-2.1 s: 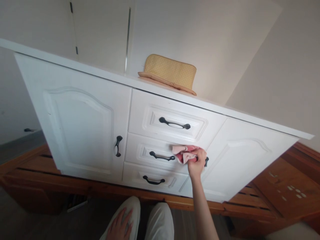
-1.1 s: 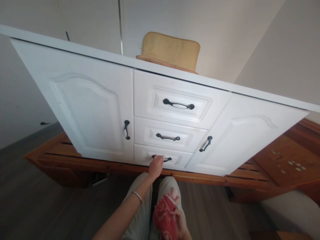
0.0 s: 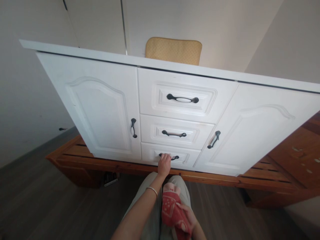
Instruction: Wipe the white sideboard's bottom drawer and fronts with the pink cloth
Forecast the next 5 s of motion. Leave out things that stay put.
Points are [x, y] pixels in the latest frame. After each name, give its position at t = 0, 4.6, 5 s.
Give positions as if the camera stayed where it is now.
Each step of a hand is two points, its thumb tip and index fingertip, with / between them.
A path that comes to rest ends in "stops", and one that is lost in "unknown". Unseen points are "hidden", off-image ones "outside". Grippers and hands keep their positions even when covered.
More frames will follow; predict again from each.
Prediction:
pink patterned cloth: [173, 209] [179, 185] hidden
white drawer with black handle: [169, 157] [167, 198] [167, 198]
left hand: [170, 157]/[171, 158] [150, 205]/[148, 200] [150, 206]/[148, 199]
right hand: [176, 204]/[172, 205] [183, 189]/[175, 183] unknown

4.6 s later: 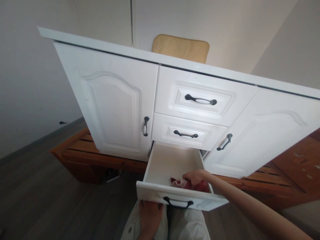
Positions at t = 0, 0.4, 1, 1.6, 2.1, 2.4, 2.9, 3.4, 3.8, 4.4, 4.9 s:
pink patterned cloth: [189, 185] hidden hidden [175, 172] [181, 177] [187, 182] [195, 188] [250, 190] [220, 212] [206, 188] [217, 170]
white drawer with black handle: [180, 198] [180, 198] [180, 198] [180, 198] [180, 198] [180, 198] [180, 198] [180, 198] [179, 190] [178, 155] [177, 155]

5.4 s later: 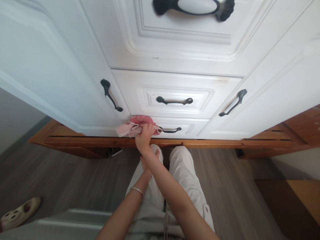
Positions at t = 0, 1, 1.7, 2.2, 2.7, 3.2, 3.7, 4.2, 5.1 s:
pink patterned cloth: [138, 126] [191, 140] [171, 169] [176, 163] stops
left hand: [157, 150]/[149, 145] [156, 149]/[151, 147] [156, 149]/[150, 147] [154, 140]/[149, 135] [189, 98]/[182, 107] [183, 101]/[182, 106] [182, 101]/[182, 107] [154, 154]/[153, 146] [156, 152]/[148, 146]
right hand: [141, 132]/[140, 127] [195, 141]/[198, 137] [177, 165]/[174, 161] [182, 160]/[173, 160] [182, 157]/[173, 160] [180, 156]/[172, 158] stops

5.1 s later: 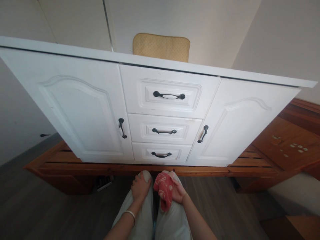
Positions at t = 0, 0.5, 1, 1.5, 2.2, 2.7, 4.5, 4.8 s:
pink patterned cloth: [164, 189] [164, 189] [164, 188] [164, 188] [165, 189] [169, 217] outside [162, 223]
left hand: [148, 178]/[141, 173] [148, 178]/[141, 173] [148, 178]/[141, 173] [148, 178]/[141, 173] [148, 178]/[144, 173] [164, 209]/[166, 208] outside [143, 219]/[144, 211]
right hand: [171, 178]/[163, 180] [171, 177]/[163, 180] [171, 177]/[163, 180] [172, 178]/[164, 180] [169, 186]/[164, 183] [177, 216]/[175, 207] [173, 228]/[173, 232] [178, 222]/[178, 224]

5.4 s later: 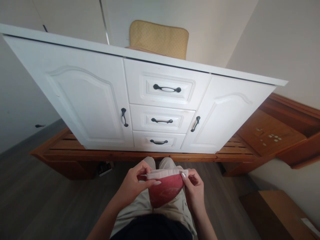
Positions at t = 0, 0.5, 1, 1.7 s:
pink patterned cloth: [166, 186] [168, 183] [168, 162] [171, 184]
left hand: [158, 181]/[147, 177] [159, 177]/[152, 174] [163, 141]/[166, 136] [164, 204]/[171, 203]
right hand: [183, 175]/[184, 179] [187, 171]/[192, 177] [184, 143]/[185, 140] [184, 198]/[185, 198]

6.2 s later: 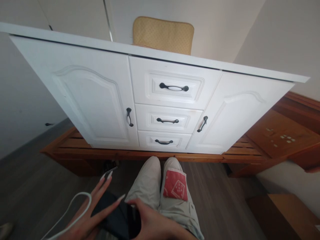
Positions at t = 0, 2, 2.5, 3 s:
black smartphone: [116, 217] hidden [84, 182] [93, 173]

